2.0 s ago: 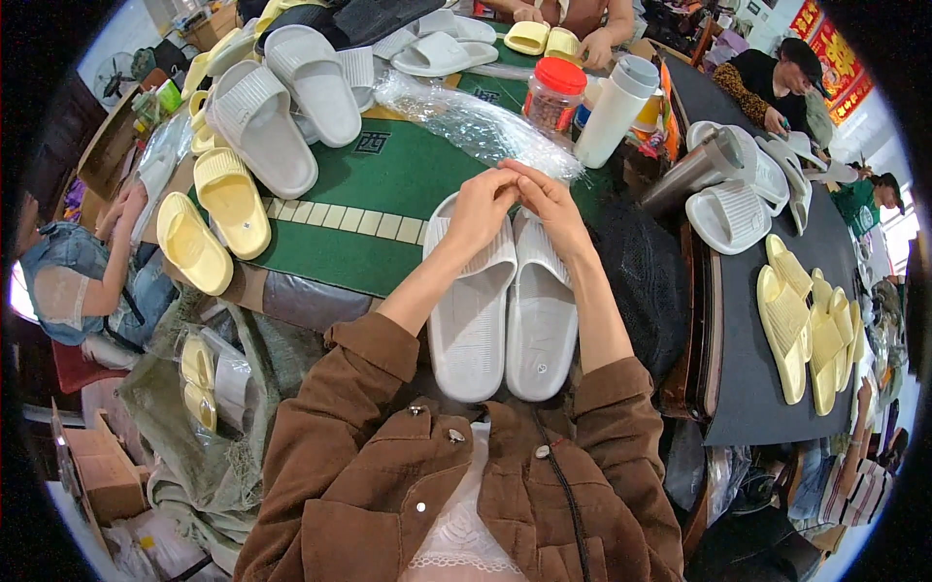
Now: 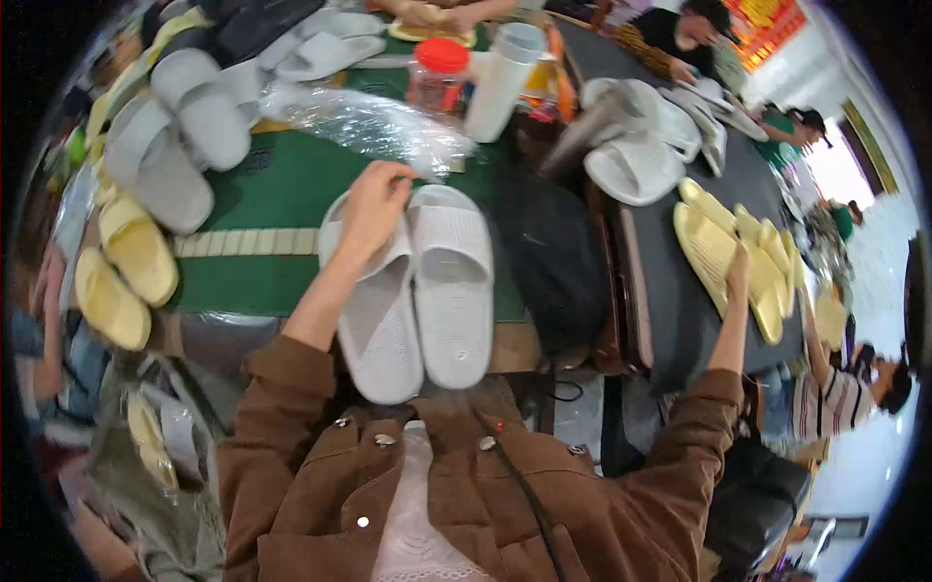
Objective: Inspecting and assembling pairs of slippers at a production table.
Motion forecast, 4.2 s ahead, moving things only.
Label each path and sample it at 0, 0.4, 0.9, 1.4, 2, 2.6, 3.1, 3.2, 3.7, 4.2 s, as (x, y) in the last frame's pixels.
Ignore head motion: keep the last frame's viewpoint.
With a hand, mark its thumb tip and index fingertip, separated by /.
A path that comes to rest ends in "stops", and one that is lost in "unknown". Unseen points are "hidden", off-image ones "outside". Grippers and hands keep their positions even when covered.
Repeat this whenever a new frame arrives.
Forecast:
light gray slipper: (374, 301) (374, 301) (371, 289) (255, 274) (89, 306) (82, 287) (70, 287) (74, 287) (87, 289) (87, 289)
light gray slipper: (453, 287) (453, 287) (450, 282) (334, 229) (114, 241) (107, 224) stops
yellow slipper: (708, 259) (686, 294) (680, 315) (680, 312) (680, 314) (683, 311) (403, 278) (364, 264) (321, 299) (324, 300)
yellow slipper: (714, 218) (695, 244) (695, 263) (697, 260) (697, 263) (694, 252) (400, 206) (404, 247) (386, 250) (392, 254)
left hand: (388, 187)/(395, 178) (389, 192)/(396, 177) (437, 316)/(425, 276) (320, 274)/(273, 240) (118, 256)/(85, 252) (106, 236)/(87, 218) (123, 268)/(103, 246) (136, 262)/(116, 239) (327, 258)/(303, 206) (339, 265)/(324, 217)
right hand: (719, 239)/(713, 223) (711, 274)/(707, 259) (701, 301)/(705, 281) (700, 302)/(706, 281) (698, 303)/(705, 282) (683, 315)/(687, 288) (423, 246)/(416, 219) (398, 245)/(394, 217) (428, 237)/(433, 207) (416, 241)/(421, 223)

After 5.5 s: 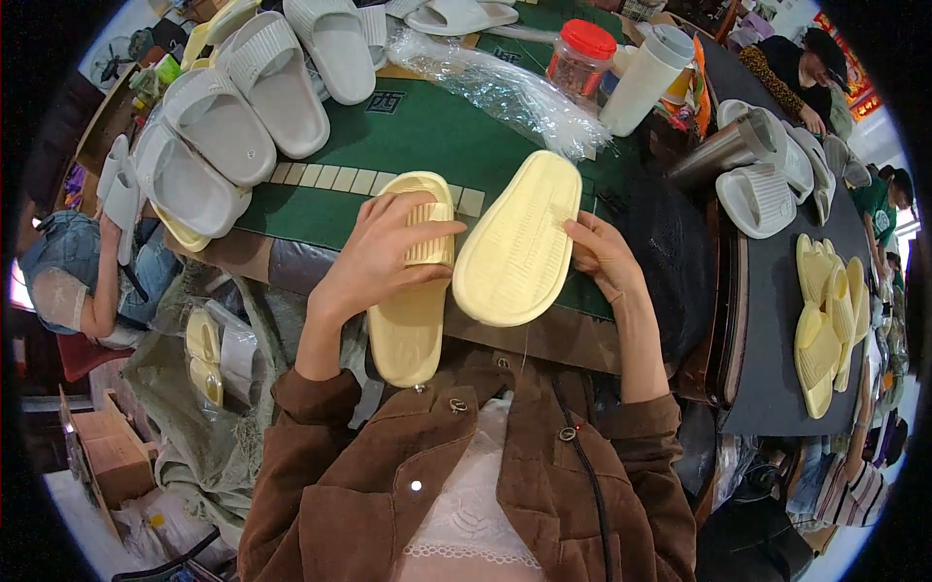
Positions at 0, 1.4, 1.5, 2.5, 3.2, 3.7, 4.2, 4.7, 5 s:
yellow slipper: (409, 279) (470, 249) (471, 250) (496, 265) (507, 274) (506, 274) (506, 274) (514, 267) (514, 267)
yellow slipper: (518, 240) (578, 277) stops
thin clear plastic tie: hidden hidden hidden hidden hidden (586, 154) (589, 152) (587, 159) (568, 278)
left hand: (442, 272)/(456, 227) (476, 222)/(476, 182) (478, 223)/(478, 184) (494, 245)/(502, 205) (498, 254)/(511, 213) unknown
right hand: (568, 223)/(559, 218) (620, 258)/(603, 226) (629, 254)/(611, 222) (598, 163)/(592, 165) (584, 146)/(585, 149) (589, 143)/(584, 150) (599, 141)/(591, 144) (653, 164)/(637, 164) (643, 250)/(619, 243)

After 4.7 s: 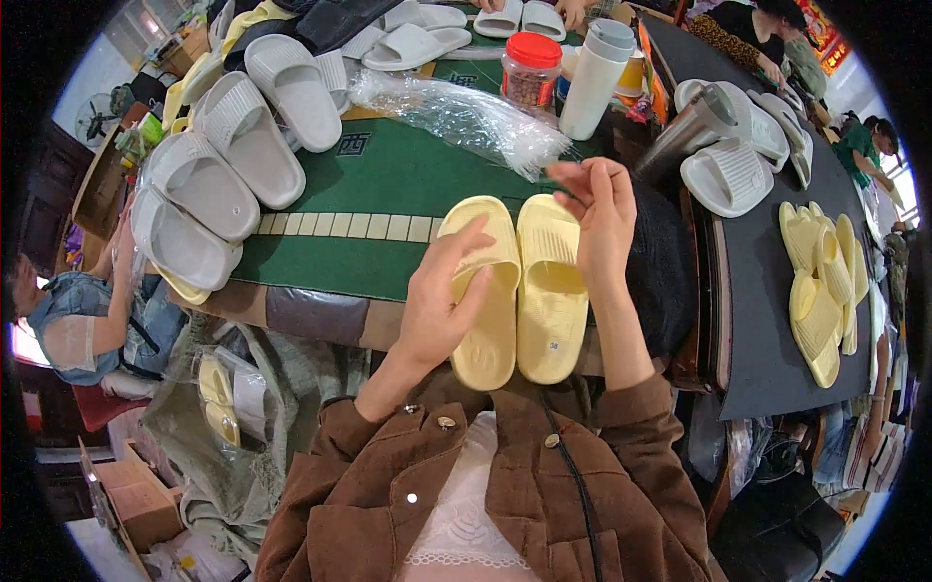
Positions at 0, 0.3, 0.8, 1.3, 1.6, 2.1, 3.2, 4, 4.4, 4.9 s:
thin clear plastic tie: (540, 173) (530, 293) (561, 377) (555, 343) (531, 320) (565, 381) (528, 268) (533, 267) (533, 271) (542, 331)
left hand: (486, 274)/(489, 223) (501, 289)/(506, 279) (497, 324)/(505, 320) (521, 331)/(537, 324) (514, 334)/(532, 327) (476, 333)/(481, 325) (534, 311)/(505, 283) (529, 286)/(499, 271) (535, 288)/(500, 277) (539, 284)/(503, 270)
right hand: (606, 165)/(590, 168) (595, 255)/(571, 253) (610, 295)/(595, 274) (557, 295)/(550, 291) (537, 303)/(535, 295) (597, 282)/(592, 266) (530, 271)/(533, 273) (535, 270)/(533, 274) (539, 306)/(548, 275) (569, 363)/(558, 336)

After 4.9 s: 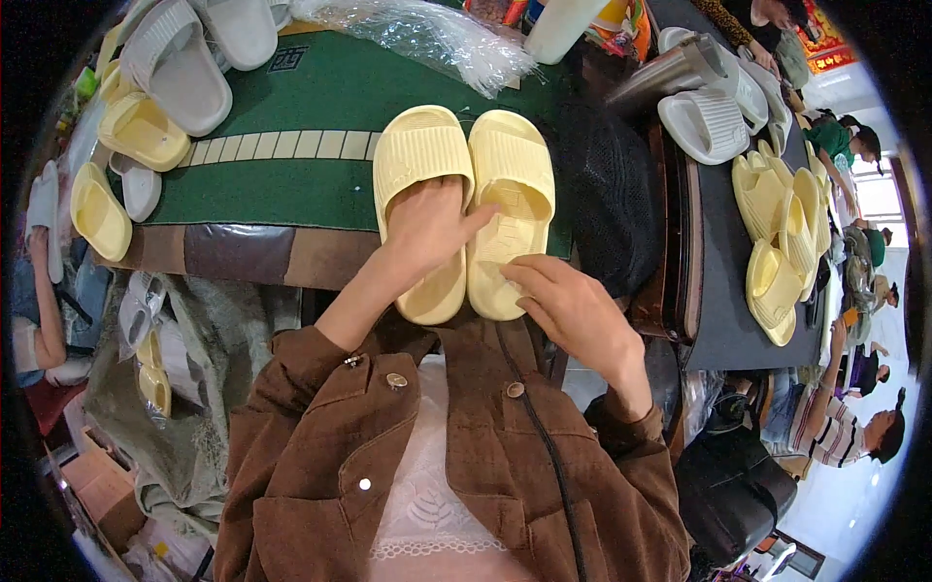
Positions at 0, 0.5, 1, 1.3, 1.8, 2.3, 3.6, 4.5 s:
thin clear plastic tie: (495, 262) (488, 220) (512, 170) (480, 114) (470, 102) (462, 97) (470, 101) (471, 84)
left hand: (492, 209)/(451, 193) (502, 206)/(456, 196) (488, 205)/(452, 198) (493, 199)/(457, 199) (491, 197)/(459, 197) (494, 198)/(459, 198) (475, 227)/(463, 184) (462, 81)/(463, 85)
right hand: (527, 298)/(514, 268) (506, 269)/(498, 240) (536, 182)/(532, 171) (497, 115)/(510, 117) (488, 120)/(494, 121) (490, 99)/(483, 102) (490, 86)/(484, 78) (483, 90)/(482, 82)

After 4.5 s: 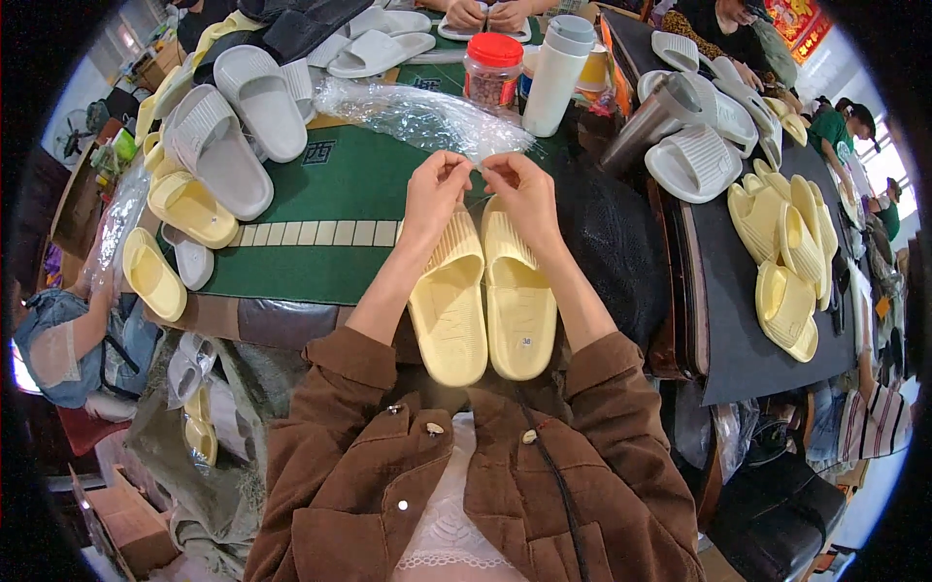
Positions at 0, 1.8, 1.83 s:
thin clear plastic tie: (476, 169) (489, 187) (489, 187)
right hand: (488, 173)/(486, 166) (571, 167)/(562, 164) (588, 173)/(580, 170)

